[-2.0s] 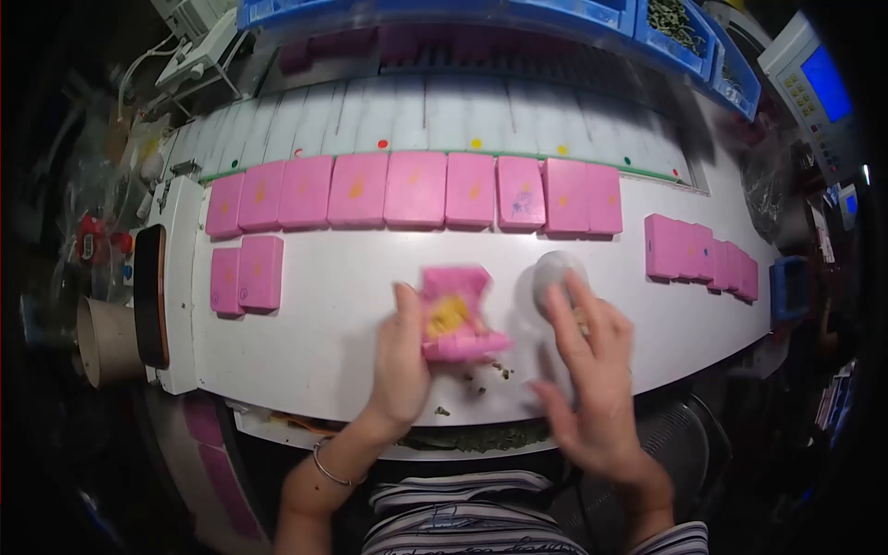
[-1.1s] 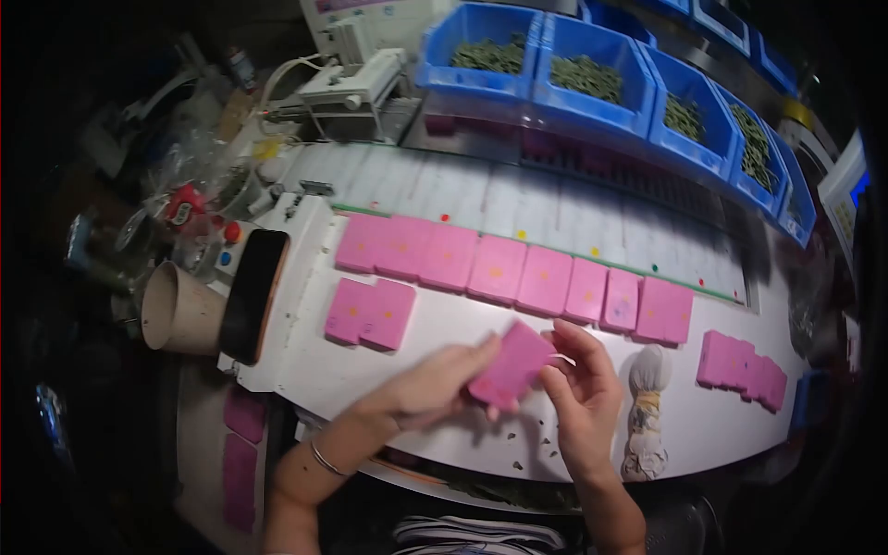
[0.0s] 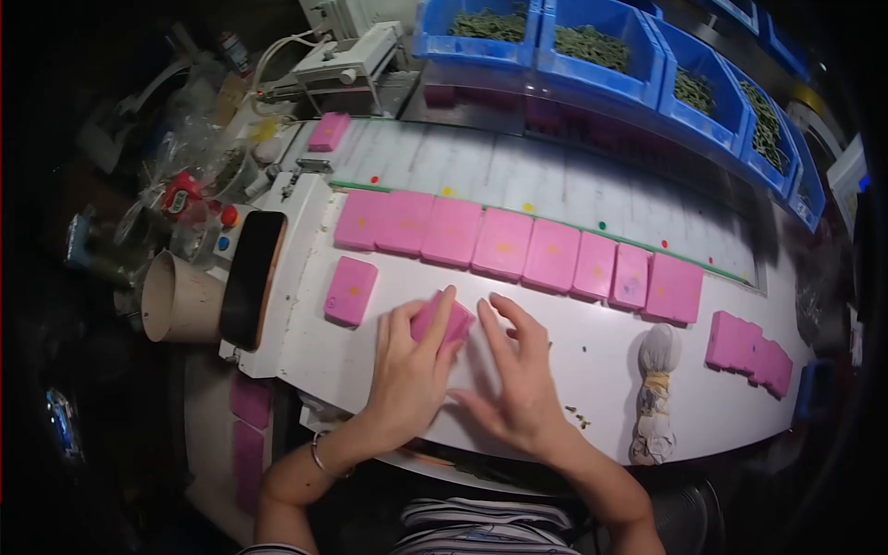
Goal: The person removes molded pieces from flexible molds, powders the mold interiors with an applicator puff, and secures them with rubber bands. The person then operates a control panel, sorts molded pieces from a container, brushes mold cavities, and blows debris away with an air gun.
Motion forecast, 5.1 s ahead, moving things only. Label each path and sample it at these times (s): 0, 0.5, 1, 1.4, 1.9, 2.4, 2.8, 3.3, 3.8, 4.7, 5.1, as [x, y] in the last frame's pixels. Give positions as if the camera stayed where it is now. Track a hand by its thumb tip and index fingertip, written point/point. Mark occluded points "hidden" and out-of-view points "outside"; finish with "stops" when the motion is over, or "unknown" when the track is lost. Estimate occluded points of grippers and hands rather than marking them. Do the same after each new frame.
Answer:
pink mold with blue cavity: [443, 322] [541, 369] [544, 414] [544, 416] [535, 408] [556, 445] [556, 445] [551, 420] [555, 391] [575, 391] [559, 371]
white cloth powder puff: [656, 377] [656, 377] [656, 377] [656, 377] [656, 377] [656, 377] [656, 377] [656, 377] [656, 377] [598, 370] [655, 398]
small green molded piece: hidden [540, 362] [562, 390] [563, 400] [592, 388] [564, 398] [565, 404] [565, 360] hidden hidden hidden
left hand: [452, 345]/[447, 297] [523, 344]/[559, 359] [541, 353]/[576, 401] [550, 362]/[560, 414] [542, 341]/[574, 395] [580, 411]/[580, 400] [579, 414]/[582, 407] [584, 382]/[578, 364] [540, 306]/[591, 345] [555, 321]/[589, 360] [530, 339]/[574, 327]
right hand: [473, 380]/[484, 313] [546, 403]/[578, 348] [599, 374]/[592, 361] [583, 387]/[584, 381] [611, 382]/[604, 377] [592, 410]/[605, 385] [601, 406]/[593, 426] [597, 337]/[599, 328] [627, 369]/[614, 327] [613, 426]/[618, 372] [624, 441]/[649, 391]

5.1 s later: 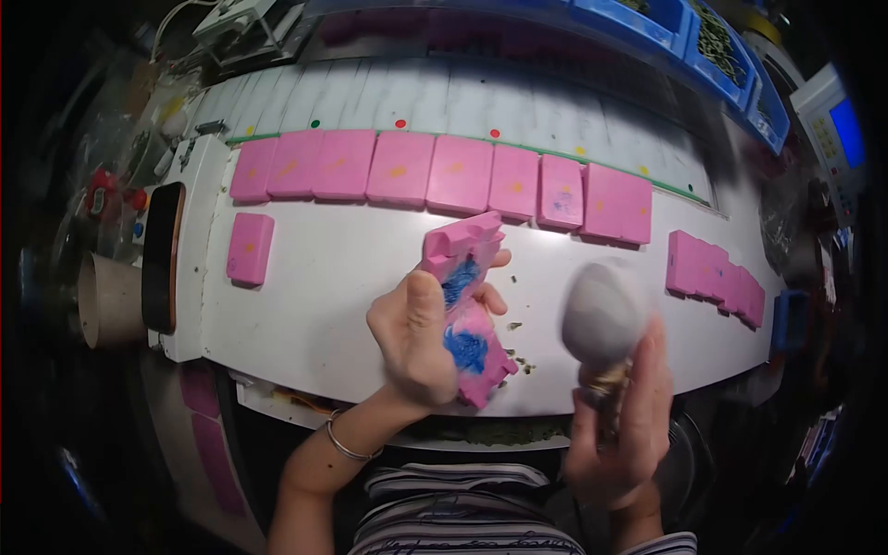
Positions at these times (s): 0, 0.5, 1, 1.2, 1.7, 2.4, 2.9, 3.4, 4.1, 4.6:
pink mold with blue cavity: [466, 308] [479, 278] [527, 350] [498, 360] [287, 90] [228, 80] [228, 80] [228, 80] [228, 80] hidden
pink mold with blue cavity: [250, 248] [250, 248] [250, 248] [250, 248] [250, 248] [256, 245] [455, 308] [483, 336] [478, 360] [475, 355]
white cloth powder puff: [605, 336] [493, 353] [579, 291] stops
small green molded piece: hidden hidden hidden hidden hidden hidden hidden [470, 317] [486, 333] [486, 333]
left hand: [411, 267]/[485, 251] [440, 282]/[474, 238] [491, 310]/[538, 270] [520, 353]/[533, 271] [283, 95]/[292, 114] [277, 260]/[245, 237] [442, 302]/[475, 319] [458, 303]/[499, 311] [460, 277]/[503, 347] [464, 274]/[495, 352]
right hand: [573, 391]/[594, 327] [537, 415]/[512, 367] [532, 359]/[548, 297] [514, 363]/[525, 320] [466, 331]/[466, 288] [441, 343]/[435, 301] [447, 363]/[476, 274] [501, 362]/[524, 345] [532, 301]/[520, 288] [506, 322]/[506, 323]

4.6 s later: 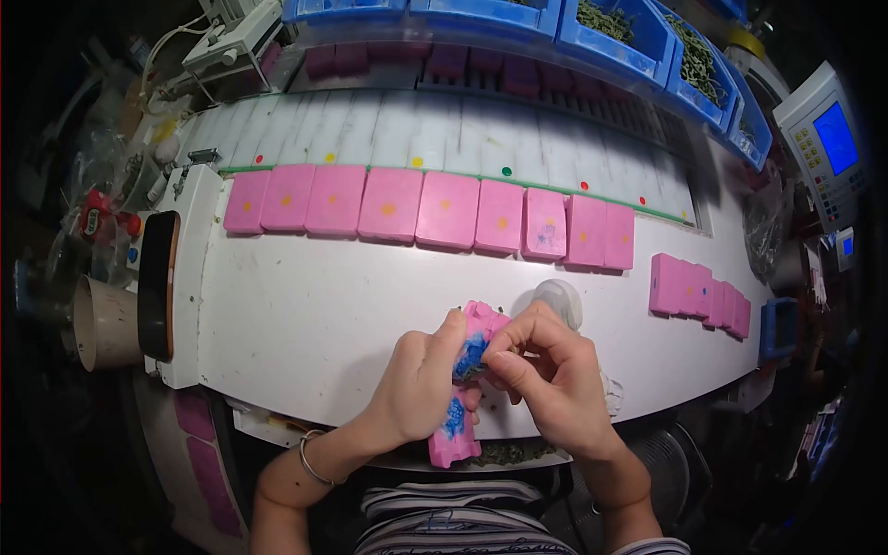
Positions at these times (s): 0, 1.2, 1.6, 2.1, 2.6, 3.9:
pink mold with blue cavity: [465, 384] [483, 412] [452, 405] [363, 367] [461, 356] [489, 333]
white cloth powder puff: [558, 308] [558, 308] [558, 308] [558, 308] [554, 331] [486, 378]
left hand: [453, 311]/[483, 381] [500, 387]/[497, 374] [474, 368]/[479, 350] [330, 258]/[426, 271] [429, 280]/[493, 327] [413, 309]/[468, 279]
right hand: [492, 355]/[493, 355] [521, 371]/[518, 381] [494, 356]/[488, 364] [424, 350]/[395, 344] [569, 385]/[576, 314] [516, 437]/[519, 360]

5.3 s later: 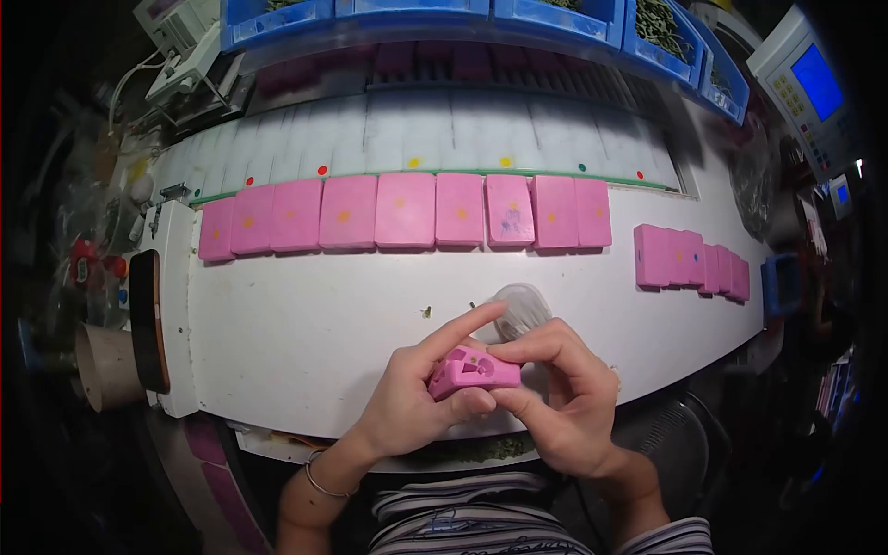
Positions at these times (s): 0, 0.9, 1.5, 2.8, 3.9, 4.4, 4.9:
pink mold with blue cavity: [473, 372] [196, 146] [192, 133] hidden hidden hidden hidden
pale blue bin of molded pieces: outside outside outside outside [528, 34] [419, 283] [401, 288]
left hand: [491, 397]/[492, 305] [203, 149]/[191, 147] [231, 147]/[215, 144] [416, 383]/[412, 357] [403, 378]/[402, 351] [361, 417]/[381, 334] [368, 435]/[357, 337]
right hand: [495, 388]/[500, 351] [466, 375]/[451, 353] [457, 378]/[453, 313] outside [657, 186]/[618, 163] [501, 412]/[493, 371] [500, 415]/[478, 390]

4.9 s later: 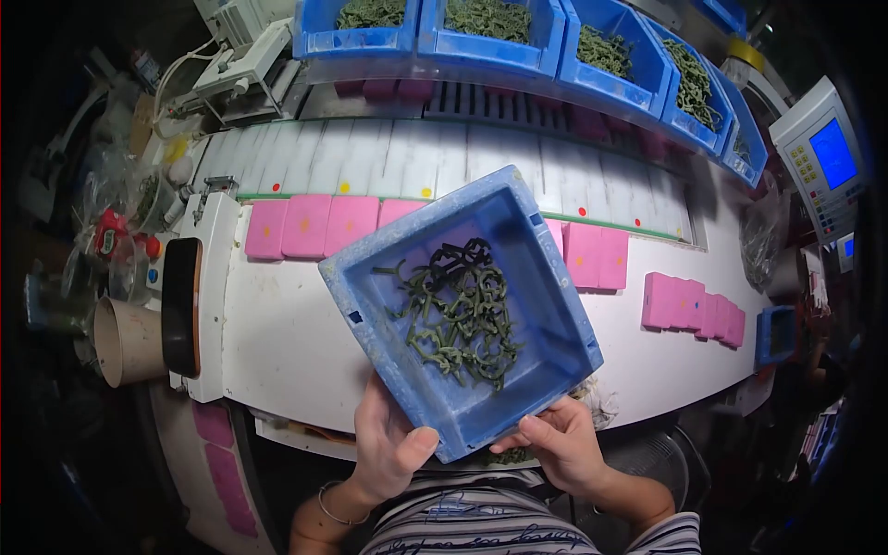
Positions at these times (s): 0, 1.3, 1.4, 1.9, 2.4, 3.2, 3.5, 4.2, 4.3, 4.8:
pale blue bin of molded pieces: [462, 314] outside outside outside outside outside stops
large pink mold: [212, 423] [212, 423] [212, 423] [212, 423] [212, 423] [212, 423] [212, 423] [210, 424] [208, 417] [254, 459]
left hand: [433, 430]/[412, 349] [409, 391]/[400, 361] [402, 396]/[397, 377] unknown
right hand: [524, 422]/[506, 400] [784, 71]/[764, 58] outside unknown

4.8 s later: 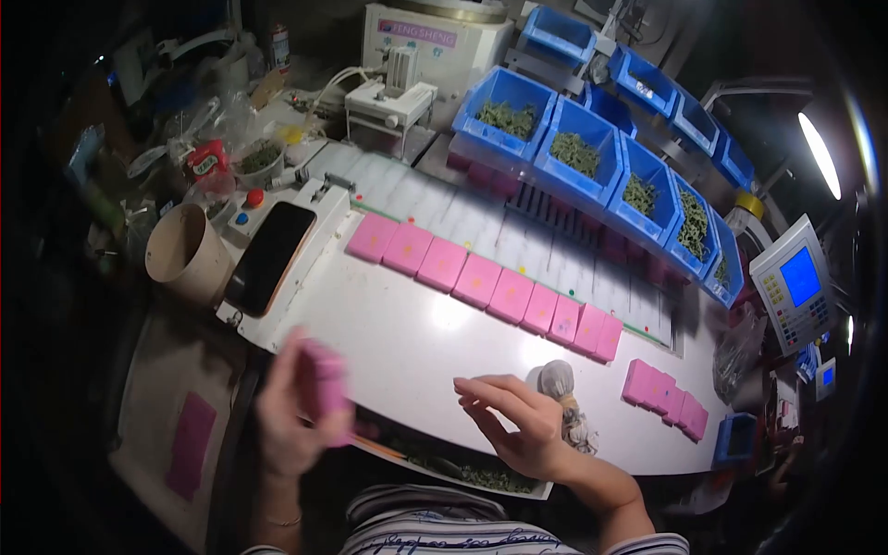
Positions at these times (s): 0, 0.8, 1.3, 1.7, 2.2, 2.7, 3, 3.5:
pink mold with blue cavity: hidden [416, 133] [416, 133] [416, 133] [416, 133] [417, 130] [454, 166] hidden
large pink mold: [323, 391] [491, 376] [475, 394] [461, 388] [443, 394] [434, 379] [446, 368] [465, 360]
left hand: [340, 412]/[294, 332] [514, 393]/[475, 318] [478, 420]/[485, 334] [460, 411]/[464, 331] [447, 417]/[429, 338] [450, 400]/[425, 331] [462, 390]/[447, 323] [485, 383]/[487, 325]
right hand: [474, 408]/[466, 381] [537, 370]/[542, 359] [523, 349]/[525, 350] [525, 357]/[519, 360] [440, 197]/[442, 184] [410, 150]/[413, 135] [451, 173]/[454, 155] [613, 270]/[633, 241]

